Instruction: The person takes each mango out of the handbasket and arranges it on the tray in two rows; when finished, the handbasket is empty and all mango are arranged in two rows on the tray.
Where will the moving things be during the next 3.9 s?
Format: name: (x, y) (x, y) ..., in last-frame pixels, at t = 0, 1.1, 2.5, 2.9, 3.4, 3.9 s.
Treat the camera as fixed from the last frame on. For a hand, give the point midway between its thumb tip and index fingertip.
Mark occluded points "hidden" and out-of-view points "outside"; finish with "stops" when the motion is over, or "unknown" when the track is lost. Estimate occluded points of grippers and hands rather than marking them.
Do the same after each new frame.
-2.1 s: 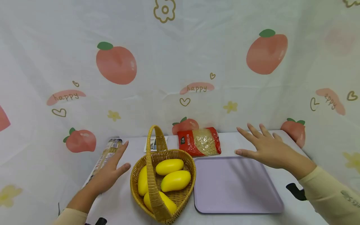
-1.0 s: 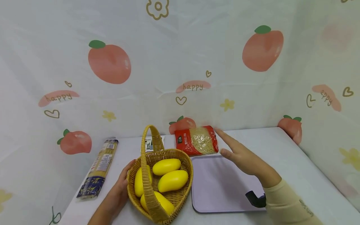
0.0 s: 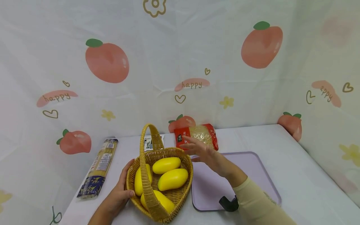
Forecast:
yellow mango: (173, 179) (170, 182) (170, 169) (184, 166) (202, 158) (216, 152)
right hand: (191, 141) (159, 180) (165, 169) (181, 166) (200, 157) (215, 150)

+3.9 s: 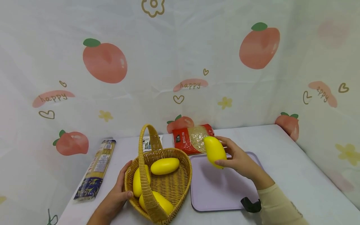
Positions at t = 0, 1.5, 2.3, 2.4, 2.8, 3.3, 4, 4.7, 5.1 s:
yellow mango: (215, 152) (218, 162) stops
right hand: (214, 150) (217, 158) (217, 158) (218, 158) (222, 150) (228, 136) (225, 136) (205, 149) (196, 155)

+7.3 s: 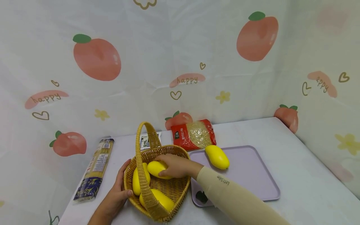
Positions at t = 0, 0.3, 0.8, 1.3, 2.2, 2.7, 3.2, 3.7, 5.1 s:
yellow mango: (160, 169) (160, 171) (158, 168) (163, 162) (189, 160) (205, 159) (223, 152) (233, 145) (236, 153)
right hand: (153, 170) (155, 172) (153, 169) (157, 162) (185, 158) (201, 158) (220, 151) (231, 142) (236, 150)

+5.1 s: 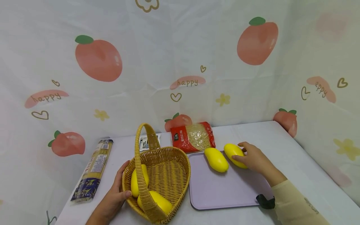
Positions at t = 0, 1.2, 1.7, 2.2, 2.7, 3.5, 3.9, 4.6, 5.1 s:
right hand: (235, 152) (236, 151) (237, 142) (238, 133) (227, 138) (185, 168) (167, 174) (145, 191) (148, 202)

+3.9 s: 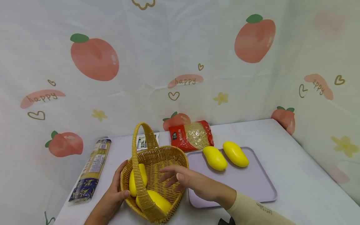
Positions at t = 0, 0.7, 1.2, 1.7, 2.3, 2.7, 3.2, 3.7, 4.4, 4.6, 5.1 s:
yellow mango: (155, 202) (155, 202) (151, 200) (149, 198) (155, 188) (166, 183) (183, 186) (205, 185) (224, 186) stops
right hand: (165, 173) (144, 191) (146, 201) (144, 202) (148, 189) (161, 182) (179, 183) (200, 184) (217, 187) (218, 186) (221, 184)

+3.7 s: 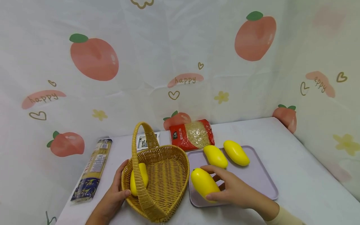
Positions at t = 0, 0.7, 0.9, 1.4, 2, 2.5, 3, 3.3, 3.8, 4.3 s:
yellow mango: (205, 185) (224, 186) stops
right hand: (201, 183) (218, 186) (219, 185) (221, 184) (222, 182) (225, 176) (227, 157) (228, 146) (204, 146) (180, 150)

